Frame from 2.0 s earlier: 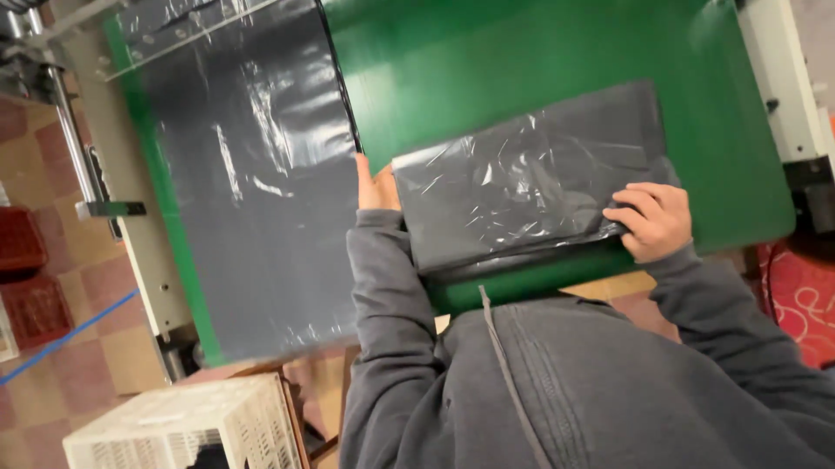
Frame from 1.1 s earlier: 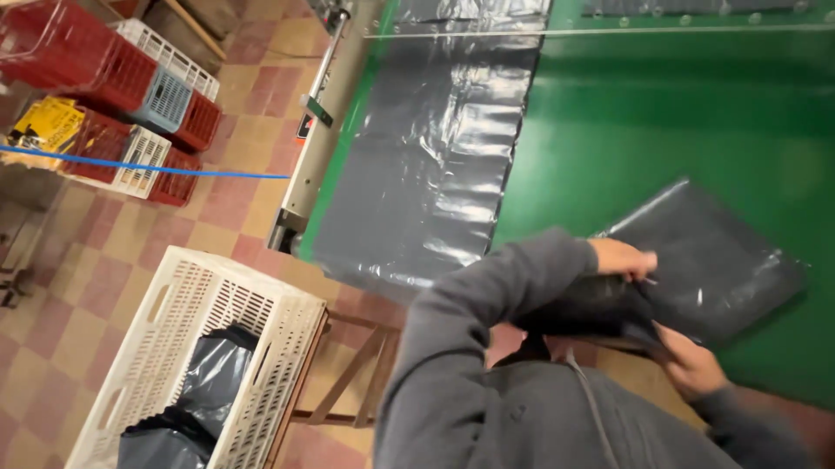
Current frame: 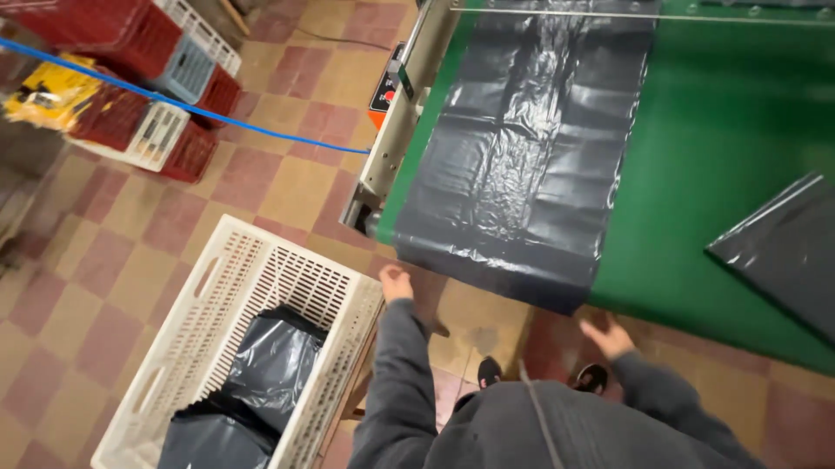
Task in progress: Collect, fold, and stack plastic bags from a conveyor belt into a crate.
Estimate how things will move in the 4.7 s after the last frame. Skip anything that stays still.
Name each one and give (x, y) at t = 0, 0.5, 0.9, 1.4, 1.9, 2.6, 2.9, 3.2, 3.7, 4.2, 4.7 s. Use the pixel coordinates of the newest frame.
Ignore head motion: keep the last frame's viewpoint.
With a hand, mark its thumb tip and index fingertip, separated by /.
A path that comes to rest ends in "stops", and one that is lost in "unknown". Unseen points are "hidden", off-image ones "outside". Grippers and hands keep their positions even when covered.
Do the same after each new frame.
black plastic bag bundle: (528, 150) (529, 194) (551, 180) (571, 157) (576, 148) (567, 155) (563, 171) (580, 188) (588, 227) (622, 232) outside
left hand: (406, 265)/(395, 260) (406, 281)/(393, 287) (379, 282)/(429, 264) (475, 125)/(460, 124) (480, 119)/(466, 107) (463, 125)/(482, 138) (468, 197)/(461, 184) (477, 272)/(470, 262) (522, 178)/(533, 208) (563, 204)/(557, 192) (787, 212)/(752, 207)
right hand: (574, 321)/(599, 309) (631, 371)/(652, 340) unknown

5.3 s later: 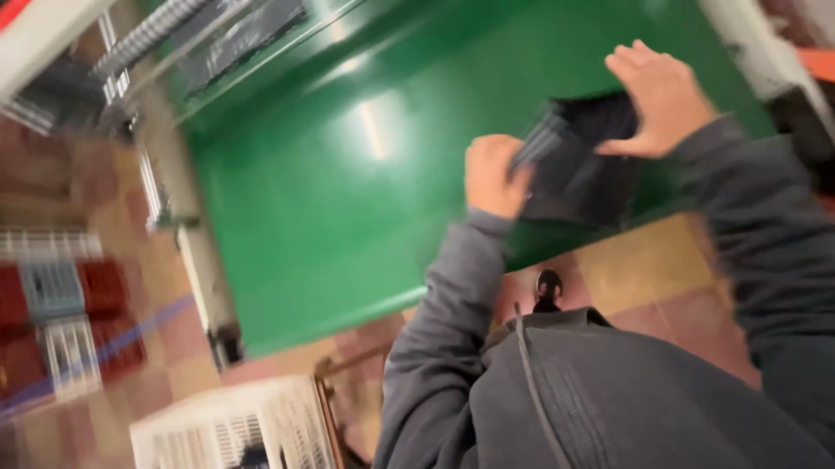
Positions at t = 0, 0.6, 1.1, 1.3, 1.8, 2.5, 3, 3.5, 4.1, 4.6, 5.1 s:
black plastic bag bundle: (581, 163) outside outside outside outside stops
black plastic bag bundle: hidden hidden hidden hidden hidden hidden hidden (196, 103) (256, 142) (510, 140) (515, 82)
left hand: (529, 168)/(526, 150) outside outside outside outside (285, 426)/(273, 421) (462, 301)/(451, 286) (381, 295)/(317, 294) (361, 306)/(346, 301) (433, 311)/(432, 309) (391, 142)/(421, 146)
right hand: (600, 154)/(609, 59) (287, 407)/(287, 395) outside outside outside (358, 389)/(363, 387) (518, 279)/(517, 241) (401, 214)/(364, 199) (399, 176)/(387, 178) (722, 240)/(712, 232) outside

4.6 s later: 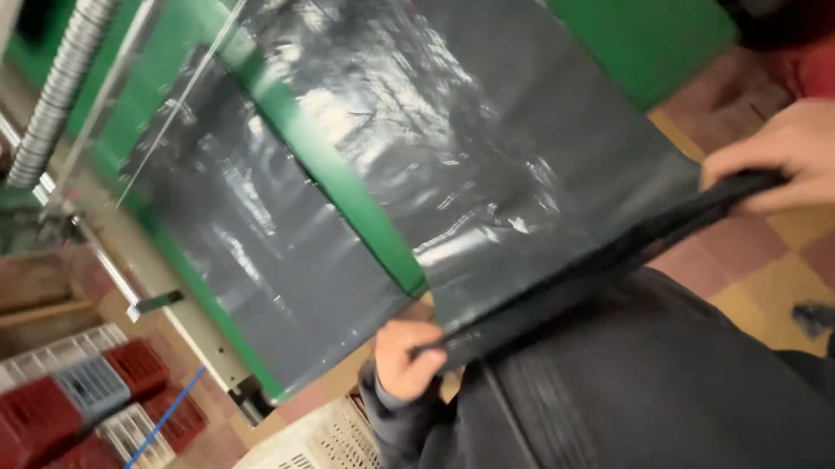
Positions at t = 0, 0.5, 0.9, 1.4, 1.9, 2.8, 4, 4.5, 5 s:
black plastic bag bundle: (470, 169) (469, 84) (455, 84) (436, 75) (448, 89) (500, 123) (555, 103) (535, 117) (535, 117)
black plastic bag bundle: (261, 234) (261, 234) (261, 234) (261, 234) (261, 234) (261, 234) (261, 234) (261, 234) (329, 368)
left hand: (441, 350)/(440, 343) (361, 170)/(392, 165) (432, 225)/(430, 225) (424, 212)/(398, 210) (360, 104)/(397, 84) (459, 146)/(417, 132) (479, 179)/(464, 181) (336, 391)/(325, 389) outside
right hand: (717, 202)/(705, 195) outside outside unknown

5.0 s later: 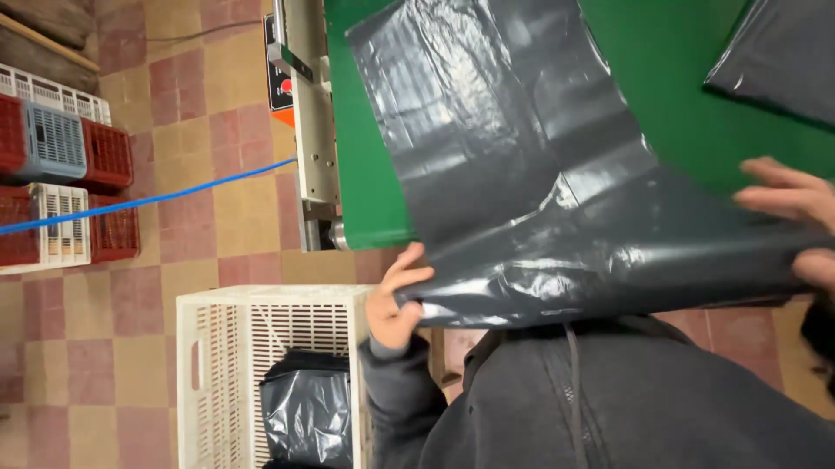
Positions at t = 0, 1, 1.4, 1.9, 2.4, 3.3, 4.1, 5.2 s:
black plastic bag bundle: (522, 176) (500, 103) (508, 95) (497, 105) (538, 127) (569, 105) outside (284, 395)
left hand: (412, 297)/(411, 301) (427, 144)/(404, 124) (361, 99)/(416, 93) (422, 181)/(395, 169) (510, 183)/(511, 179) (503, 99)/(484, 104) (734, 19)/(697, 25) outside

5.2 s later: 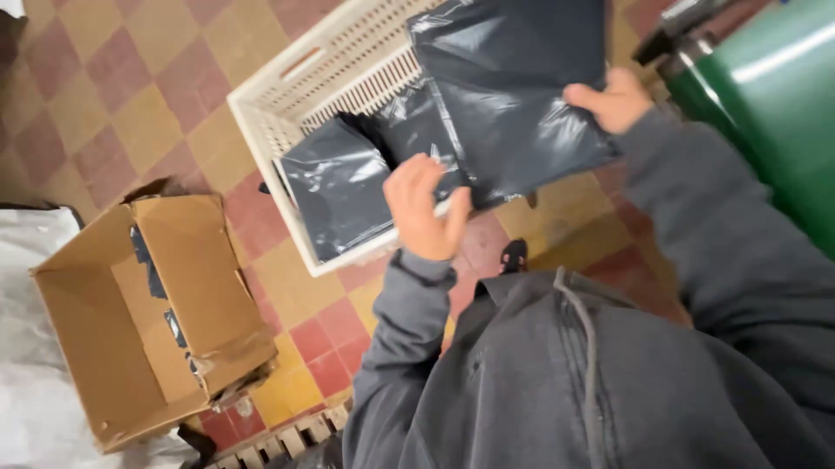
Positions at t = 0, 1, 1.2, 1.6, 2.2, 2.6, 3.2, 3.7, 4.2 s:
black plastic bag bundle: (515, 98) (444, 99) stops
left hand: (465, 184)/(448, 166) (518, 114)/(520, 75) (711, 210)/(733, 185) outside outside outside outside outside outside
right hand: (568, 92)/(568, 76) (752, 236)/(756, 221) (808, 328)/(819, 313) outside outside outside outside unknown

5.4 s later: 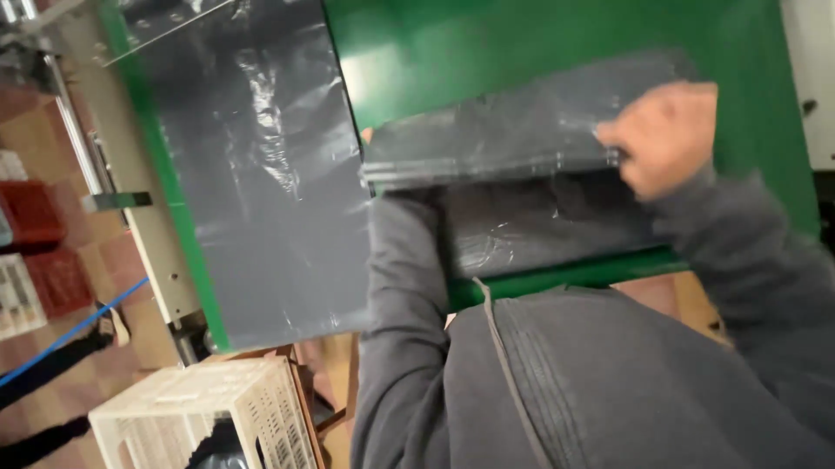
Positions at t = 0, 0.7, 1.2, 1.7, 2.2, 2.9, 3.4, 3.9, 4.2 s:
black plastic bag bundle: (535, 163) (553, 209) (570, 193) (571, 163) stops
black plastic bag bundle: (254, 176) (254, 176) (254, 176) (254, 176) (278, 239) (326, 237) (329, 201) (316, 197) (297, 246)
left hand: (378, 125)/(426, 116) (481, 288)/(471, 287) (487, 198)/(481, 173) (424, 307)/(413, 315) (271, 337)/(274, 336) (186, 285)/(197, 275) (251, 237)/(232, 221) (255, 216)/(254, 206) (181, 240)/(242, 220)
right hand: (621, 134)/(610, 132) (519, 287)/(510, 250) (619, 231)/(616, 225) (583, 295)/(598, 309) (409, 323)/(418, 309) (404, 153)/(382, 163) (348, 89)/(352, 65) (306, 84)/(303, 56) (344, 211)/(328, 214)

